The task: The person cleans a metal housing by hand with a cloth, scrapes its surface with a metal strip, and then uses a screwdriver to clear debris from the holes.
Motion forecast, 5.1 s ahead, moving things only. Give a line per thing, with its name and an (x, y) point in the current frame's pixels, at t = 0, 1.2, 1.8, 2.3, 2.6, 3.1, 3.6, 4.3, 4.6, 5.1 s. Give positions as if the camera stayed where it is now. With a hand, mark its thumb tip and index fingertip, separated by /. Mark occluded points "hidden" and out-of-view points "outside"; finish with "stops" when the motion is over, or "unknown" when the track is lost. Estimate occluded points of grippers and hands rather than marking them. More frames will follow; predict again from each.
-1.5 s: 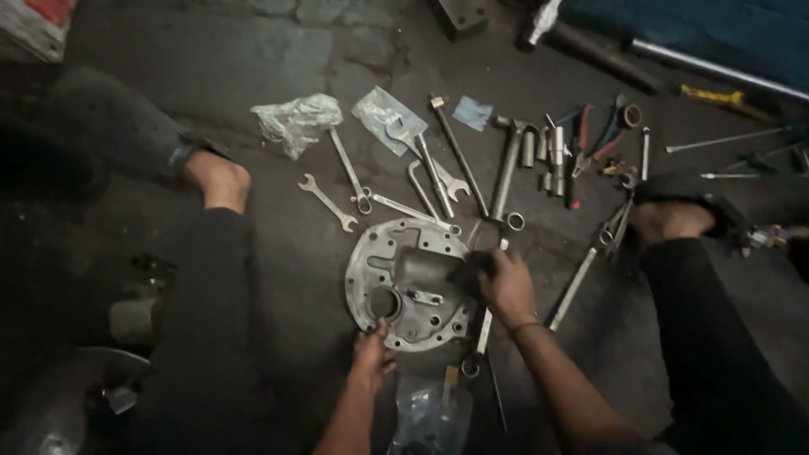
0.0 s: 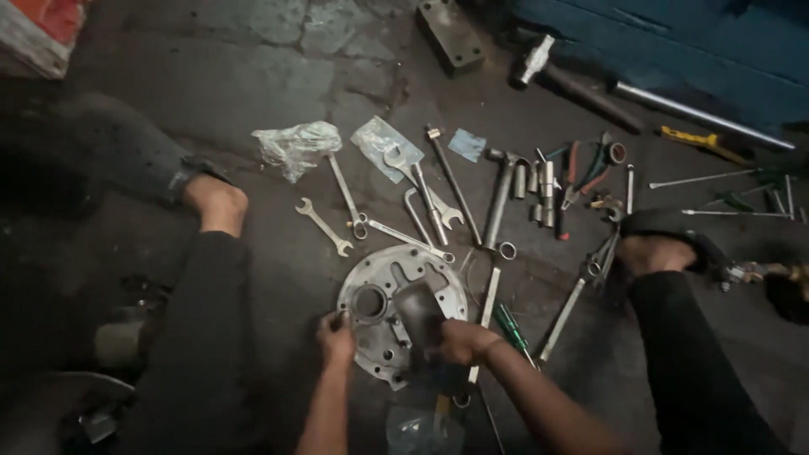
dark cleaning cloth: (436, 359) (418, 308) (419, 310) (416, 342) (426, 283) (420, 283) (417, 281) (435, 264) stops
left hand: (353, 317)/(344, 321) (370, 344)/(342, 324) (370, 341)/(344, 323) (366, 347)/(343, 322) (367, 350)/(347, 326) (370, 350)/(346, 326) (371, 347)/(348, 324) (400, 363)/(369, 361) (399, 360)/(376, 357) (407, 367)/(397, 371)
right hand: (439, 346)/(447, 345) (420, 328)/(412, 299) (419, 330)/(419, 308) (427, 342)/(429, 324) (432, 308)/(429, 287) (420, 303)/(413, 291) (422, 290)/(417, 274) (432, 281)/(440, 249) (425, 269)/(445, 245) (426, 267)/(449, 247)

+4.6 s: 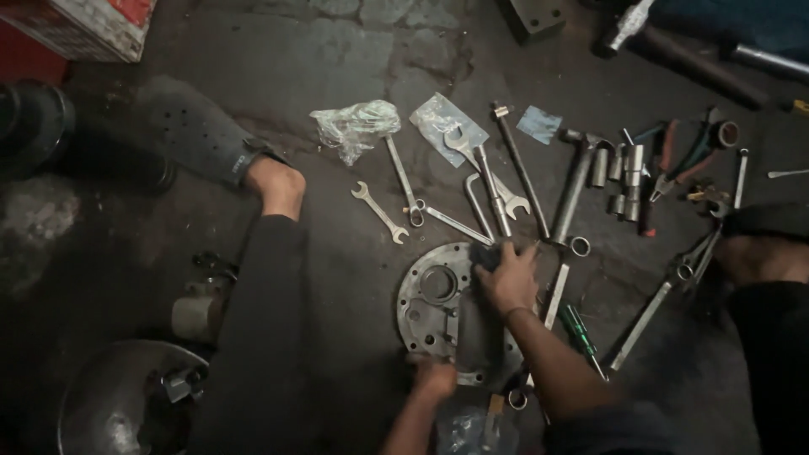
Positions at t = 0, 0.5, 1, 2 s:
dark cleaning cloth: (487, 259) (485, 259) (482, 262) (523, 294)
left hand: (441, 360)/(417, 353) (449, 367)/(439, 368) (453, 367)/(445, 375) (456, 377)/(445, 380)
right hand: (475, 272)/(499, 246) (477, 269)/(504, 248) (477, 274)/(492, 252) (518, 295)/(536, 276)

